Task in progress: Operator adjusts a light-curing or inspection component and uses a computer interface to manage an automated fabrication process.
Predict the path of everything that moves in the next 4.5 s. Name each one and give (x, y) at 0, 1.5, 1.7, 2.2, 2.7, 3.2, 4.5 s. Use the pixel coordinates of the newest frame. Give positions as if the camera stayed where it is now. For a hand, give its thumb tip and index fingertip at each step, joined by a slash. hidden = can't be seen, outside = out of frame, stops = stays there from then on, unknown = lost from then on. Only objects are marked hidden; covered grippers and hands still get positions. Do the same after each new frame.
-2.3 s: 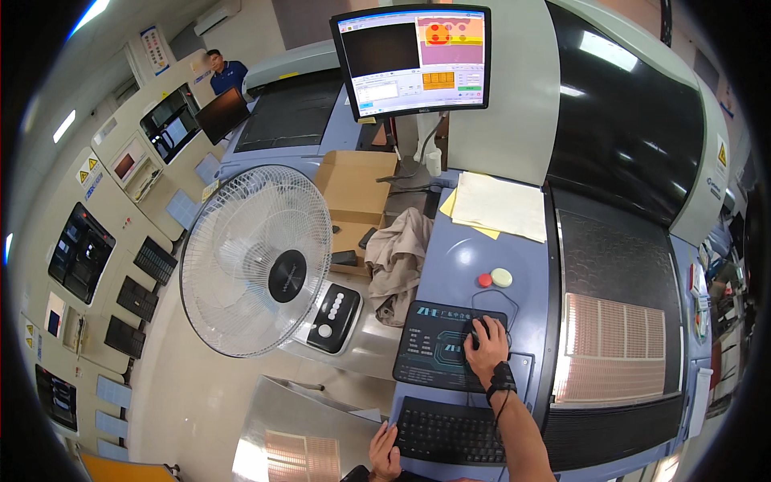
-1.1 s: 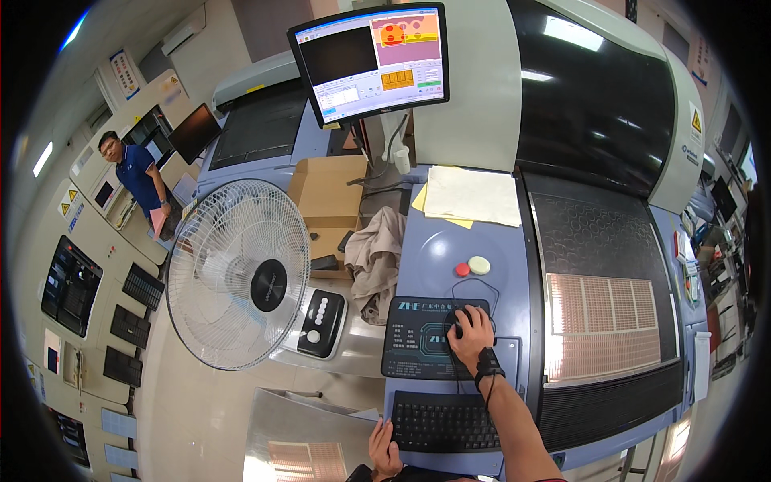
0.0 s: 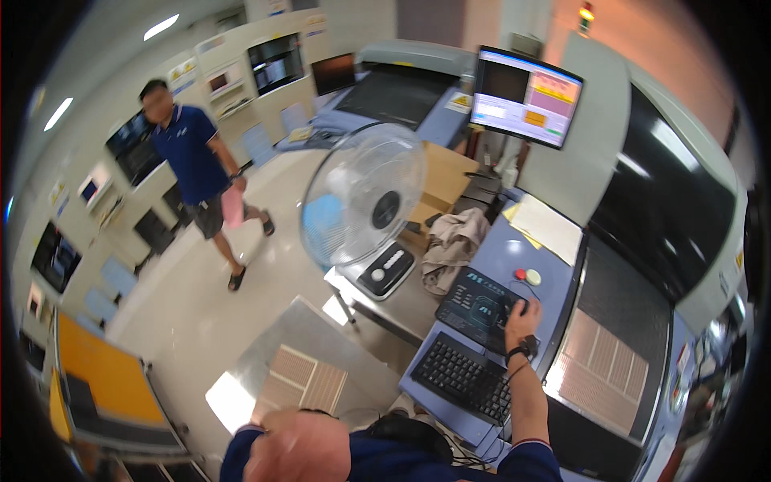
copper circuit board panel: (599, 370) (608, 378) (617, 382) (672, 356) (610, 448) (560, 436) (603, 363)
left hand: outside (410, 460)/(421, 442) (408, 448)/(418, 435) (484, 418)/(494, 395) (489, 376)/(507, 369) (433, 376)/(462, 370) (375, 365)/(375, 355)
right hand: (524, 303)/(535, 299) (538, 368)/(563, 362) (552, 359)/(560, 357) unknown

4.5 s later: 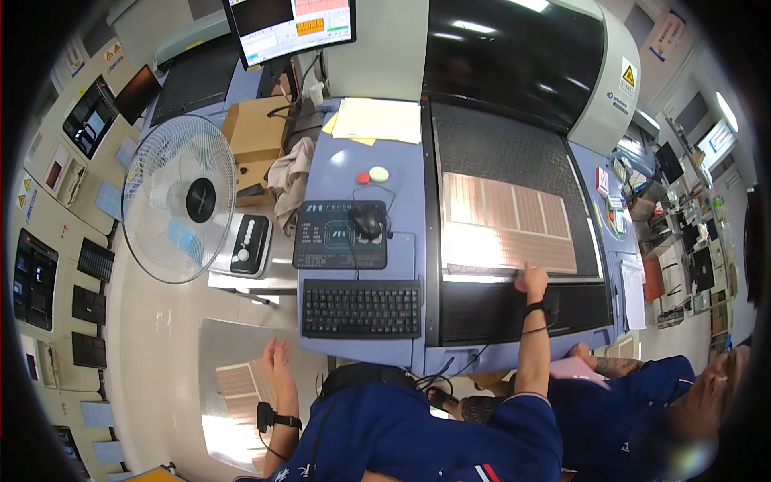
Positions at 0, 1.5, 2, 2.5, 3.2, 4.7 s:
left hand: (277, 346)/(275, 336) (315, 327)/(306, 312) (317, 332)/(309, 318) (318, 335)/(305, 320) (317, 333)/(309, 318) (310, 333)/(305, 316)
right hand: (517, 265)/(525, 271) (350, 229)/(365, 208) (357, 229)/(364, 214) (356, 235)/(358, 220) stops

